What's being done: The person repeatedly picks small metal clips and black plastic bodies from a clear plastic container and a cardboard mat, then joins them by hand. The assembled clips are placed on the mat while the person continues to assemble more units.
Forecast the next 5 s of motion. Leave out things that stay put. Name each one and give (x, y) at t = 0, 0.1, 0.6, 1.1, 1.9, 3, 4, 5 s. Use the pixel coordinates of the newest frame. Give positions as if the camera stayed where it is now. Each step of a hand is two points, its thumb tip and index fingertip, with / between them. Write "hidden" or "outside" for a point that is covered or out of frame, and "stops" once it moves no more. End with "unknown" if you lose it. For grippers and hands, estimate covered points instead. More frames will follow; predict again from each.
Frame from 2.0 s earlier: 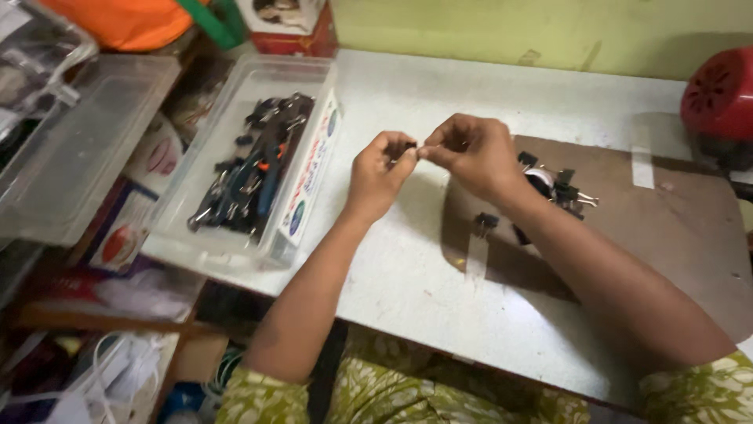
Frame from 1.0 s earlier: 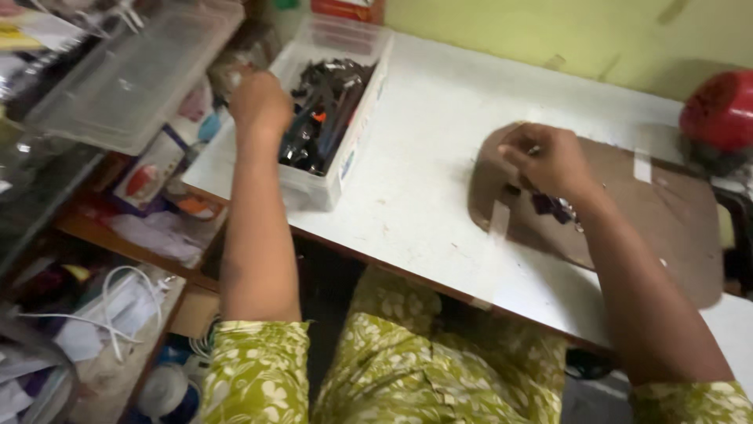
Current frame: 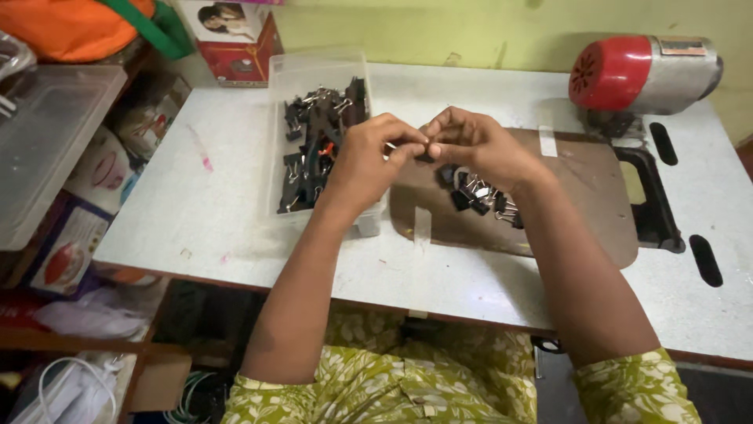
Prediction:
bunch of black binder clips: hidden hidden hidden hidden hidden (427, 80) (291, 94) hidden
left hand: (418, 153)/(423, 135) (417, 143)/(420, 134) (416, 137)/(416, 137) (408, 125)/(411, 128) (427, 168)/(432, 163) (429, 96)/(418, 63) (419, 154)/(427, 146) (326, 80)/(330, 79)
right hand: (431, 149)/(425, 136) (431, 149)/(427, 136) (439, 130)/(435, 134) (474, 162)/(490, 143) (472, 165)/(468, 151) (474, 112)/(472, 114) (474, 141)/(468, 135) (435, 151)/(440, 140)

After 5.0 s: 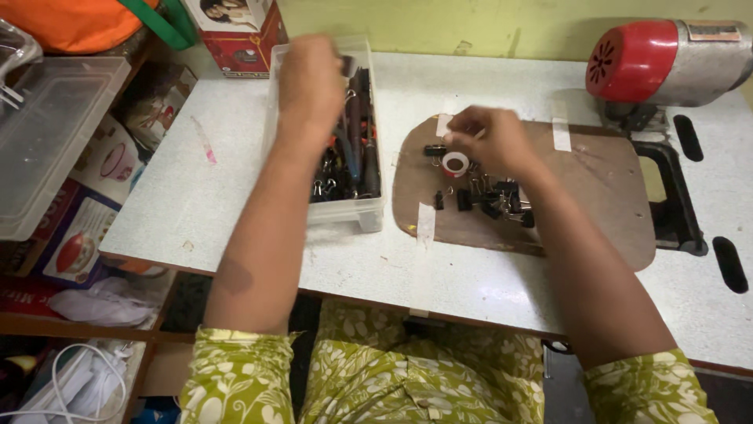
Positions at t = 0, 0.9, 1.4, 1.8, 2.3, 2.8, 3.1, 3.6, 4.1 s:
black binder clip: (434, 151) (438, 113) (447, 106) (446, 100) hidden hidden hidden hidden hidden
black binder clip: hidden hidden hidden hidden (465, 123) (467, 123) (443, 110) (362, 35) hidden
left hand: (332, 64)/(336, 63) (433, 124)/(443, 93) (437, 93)/(450, 51) (456, 112)/(465, 88) (378, 47)/(372, 48) (405, 87)/(403, 63) (439, 103)/(442, 89) (348, 40)/(340, 37) (406, 71)/(405, 62)
right hand: (448, 140)/(453, 129) (450, 99)/(457, 99) (470, 86)/(471, 89) (477, 82)/(484, 81) (467, 92)/(466, 91) (460, 133)/(460, 122) (455, 104)/(454, 105) (468, 127)/(470, 122) (495, 144)/(494, 132)

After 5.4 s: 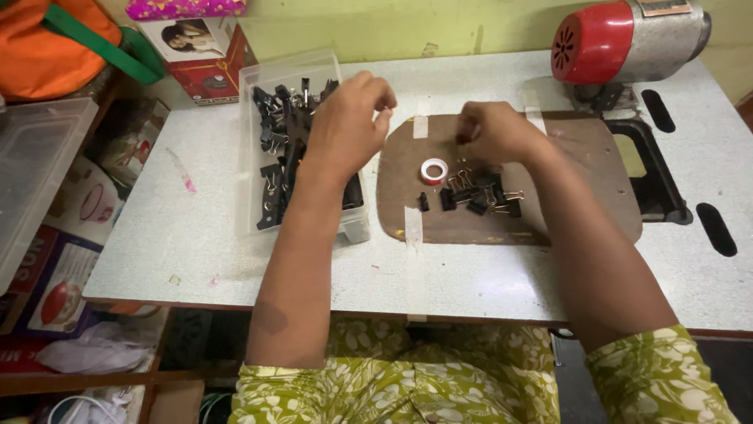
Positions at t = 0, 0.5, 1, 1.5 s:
black binder clip: (462, 137) (416, 123) (420, 111) hidden
left hand: (384, 110)/(381, 101) (416, 137)/(404, 131) (403, 115)/(392, 112) (247, 126)/(242, 120)
right hand: (466, 157)/(467, 136) (428, 122)/(428, 115) (427, 111)/(429, 104) (439, 162)/(435, 151)

